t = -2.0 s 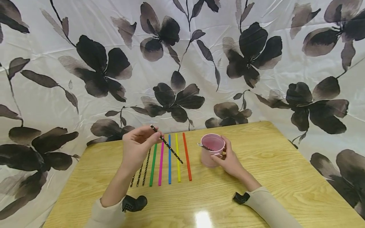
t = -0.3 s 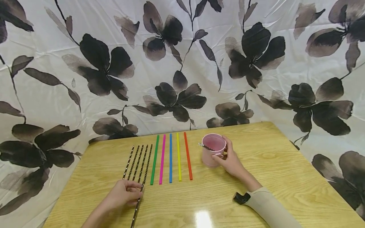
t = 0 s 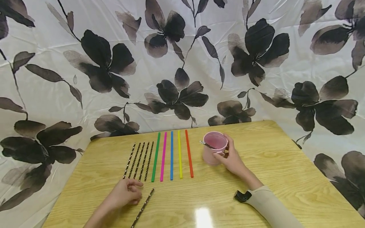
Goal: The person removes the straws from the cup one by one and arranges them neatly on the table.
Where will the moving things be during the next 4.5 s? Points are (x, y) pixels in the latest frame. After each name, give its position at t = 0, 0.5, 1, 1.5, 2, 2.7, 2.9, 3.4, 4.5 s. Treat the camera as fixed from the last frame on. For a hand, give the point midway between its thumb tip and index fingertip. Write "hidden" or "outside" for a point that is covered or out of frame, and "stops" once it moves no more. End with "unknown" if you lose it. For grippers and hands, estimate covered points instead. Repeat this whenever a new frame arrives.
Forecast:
black straw with pale dots: (143, 209) (162, 218) (162, 215) (140, 210) (139, 208) (138, 207) (138, 206) (133, 206) (133, 206)
left hand: (138, 188) (150, 207) (162, 214) (141, 198) (140, 193) (140, 191) (140, 191) (139, 189) (189, 142)

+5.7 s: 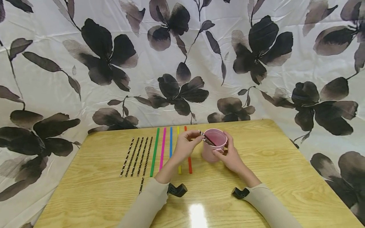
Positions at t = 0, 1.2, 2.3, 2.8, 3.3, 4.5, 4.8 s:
black and white striped straw: (210, 142) (120, 163) (122, 205) (126, 204) (127, 204) stops
left hand: (198, 135) (118, 143) (127, 183) (130, 185) (131, 185) (132, 184) (130, 180)

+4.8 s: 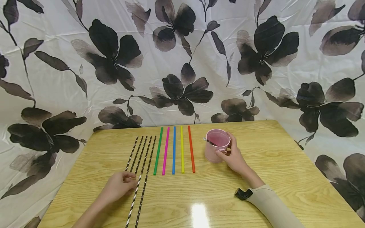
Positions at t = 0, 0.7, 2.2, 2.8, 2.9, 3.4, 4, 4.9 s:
plain black straw: hidden hidden (213, 144) (192, 131) (187, 130) (154, 143) (120, 178) (121, 203)
left hand: (134, 178) (177, 146) (199, 136) (177, 123) (172, 122) (145, 128) (122, 151) (124, 181)

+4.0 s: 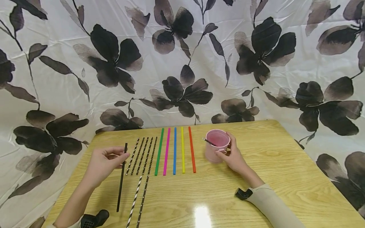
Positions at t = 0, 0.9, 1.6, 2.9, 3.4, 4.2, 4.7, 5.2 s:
plain black straw: (121, 177) (122, 203) (127, 202) stops
left hand: (123, 151) (126, 181) (131, 183) (133, 181) (133, 181) (132, 179) (161, 148) (197, 141)

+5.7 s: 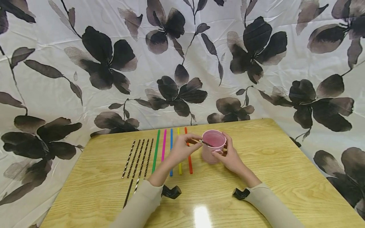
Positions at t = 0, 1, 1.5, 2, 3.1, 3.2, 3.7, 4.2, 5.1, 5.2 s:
black straw with fine speckles: (208, 144) (206, 142) (164, 148) hidden (105, 206) (107, 205) (115, 207) stops
left hand: (197, 141) (191, 132) (157, 135) unknown

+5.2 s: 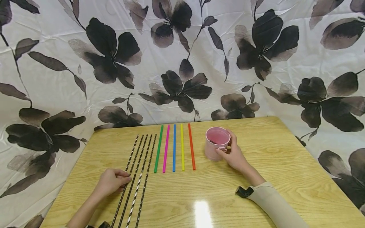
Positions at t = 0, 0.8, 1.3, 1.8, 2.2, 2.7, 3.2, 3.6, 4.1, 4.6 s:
black straw with gold pattern: (212, 142) (212, 142) (212, 142) (212, 142) (212, 142) (213, 142) (215, 142) (212, 136) (163, 134) (126, 150)
left hand: (126, 176) (144, 149) (176, 142) (199, 142) (208, 141) (214, 142) (212, 140) (200, 128) (158, 120) (122, 134)

